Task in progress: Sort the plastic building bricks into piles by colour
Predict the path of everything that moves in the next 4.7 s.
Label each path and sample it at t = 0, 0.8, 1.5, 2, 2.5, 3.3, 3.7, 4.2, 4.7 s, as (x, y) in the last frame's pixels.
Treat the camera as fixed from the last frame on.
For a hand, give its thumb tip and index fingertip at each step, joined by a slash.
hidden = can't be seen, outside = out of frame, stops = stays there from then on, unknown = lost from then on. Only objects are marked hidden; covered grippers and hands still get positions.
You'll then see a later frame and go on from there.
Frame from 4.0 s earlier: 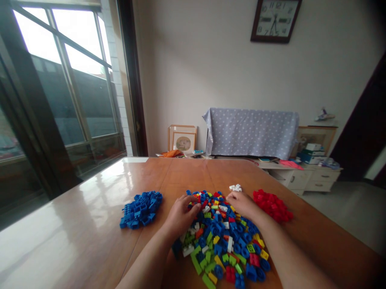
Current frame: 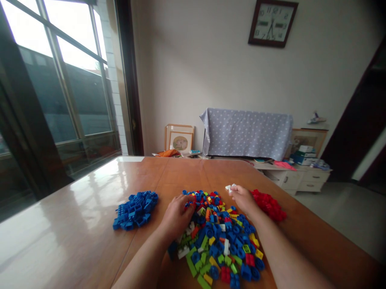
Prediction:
small white brick: (201, 211) (201, 211) (202, 207) (229, 196) hidden hidden hidden hidden hidden
left hand: (193, 206)/(196, 202) (196, 218)/(198, 216) (198, 210)/(201, 209) (193, 205)/(196, 202) (194, 204)/(195, 202) (182, 196)/(184, 198) (185, 195)/(186, 201) (172, 188)/(183, 194) (165, 188)/(184, 190)
right hand: (231, 191)/(228, 189) (210, 214)/(208, 213) (205, 208)/(203, 206) (228, 194)/(229, 194) (229, 194)/(228, 191) (194, 268)/(180, 238) (205, 218)/(199, 213) (206, 213)/(200, 205) (199, 227)/(194, 221)

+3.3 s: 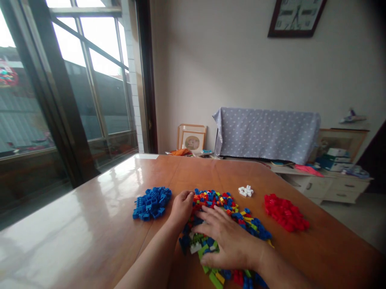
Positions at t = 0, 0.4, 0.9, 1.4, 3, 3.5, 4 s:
left hand: (195, 193)/(196, 196) (197, 192)/(198, 199) (186, 185)/(196, 191) (179, 184)/(197, 187) (182, 183)/(191, 189) (182, 183)/(191, 189) (188, 184)/(194, 191)
right hand: (206, 263)/(193, 233) (217, 217)/(211, 211) (219, 212)/(212, 204) (211, 225)/(206, 218) unknown

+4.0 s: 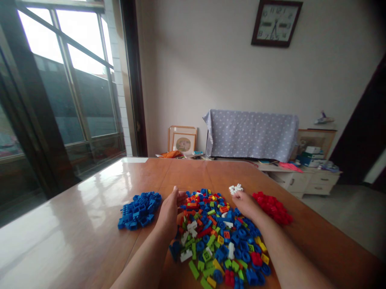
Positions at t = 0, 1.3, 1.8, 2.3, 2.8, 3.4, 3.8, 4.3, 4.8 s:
left hand: (178, 188)/(185, 194) (199, 216)/(203, 210) (197, 211)/(201, 208) (199, 209)/(203, 207) (199, 211)/(203, 208) (202, 212)/(203, 208) (207, 215)/(207, 215) (200, 208)/(198, 210) (199, 210)/(200, 212)
right hand: (234, 199)/(234, 202) (225, 204)/(223, 206) (222, 220)/(220, 216) (220, 214)/(221, 217) (219, 213)/(219, 217) (215, 213)/(216, 216) (211, 215)/(212, 218) (220, 204)/(221, 210) (222, 216)/(224, 216)

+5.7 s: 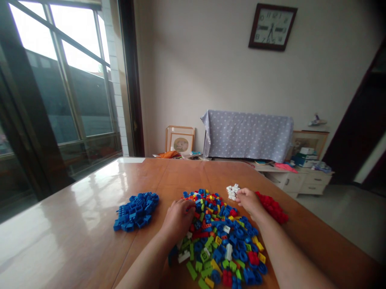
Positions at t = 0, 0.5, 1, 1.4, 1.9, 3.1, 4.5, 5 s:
square white brick: (227, 229) (227, 229) (227, 229) (227, 229) (227, 229) (224, 204) (233, 194) hidden
left hand: (194, 209)/(197, 207) (193, 207)/(196, 208) (202, 213)/(200, 205) (206, 227)/(202, 206) (197, 213)/(201, 210) stops

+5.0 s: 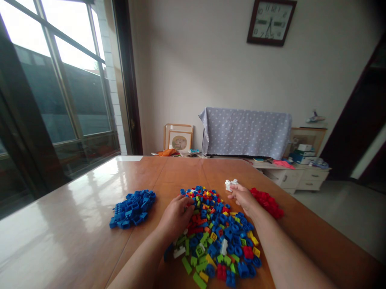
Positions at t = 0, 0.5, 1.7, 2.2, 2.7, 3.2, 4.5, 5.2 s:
long white brick: (224, 246) (224, 246) (224, 246) (224, 246) (221, 249) (219, 244) (228, 185) hidden
left hand: (193, 207)/(195, 206) (202, 217)/(198, 202) (191, 203)/(193, 203) (159, 187)/(160, 187) (139, 186)/(140, 185) (142, 187)/(142, 187) (167, 182)/(168, 182) (178, 184)/(178, 185)
right hand: (231, 192)/(229, 187) (221, 199)/(221, 197) (211, 199)/(211, 203) (230, 226)/(225, 224) (229, 251)/(224, 247) (221, 246)/(222, 243) (228, 180)/(232, 183) (212, 201)/(210, 193)

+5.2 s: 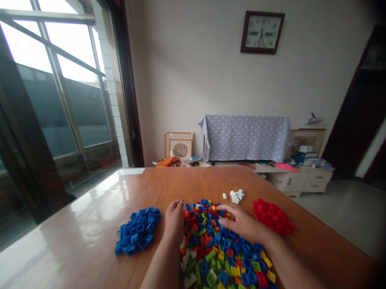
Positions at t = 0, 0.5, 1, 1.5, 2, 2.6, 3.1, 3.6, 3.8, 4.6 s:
left hand: (184, 202)/(184, 202) (196, 209)/(194, 208) (208, 216)/(210, 214) (191, 200)/(191, 201) (180, 201)/(180, 201) (185, 202)/(184, 202) (190, 205)/(189, 205) (199, 204)/(199, 209) (204, 205)/(203, 212) (224, 238)/(223, 218)
right hand: (222, 221)/(217, 210) (215, 235)/(207, 218) (223, 211)/(219, 209) (235, 193)/(235, 189) (220, 191)/(220, 189) (201, 201)/(202, 197) (203, 214)/(201, 212) (219, 221)/(215, 222) (230, 214)/(227, 214) (226, 216)/(219, 210)

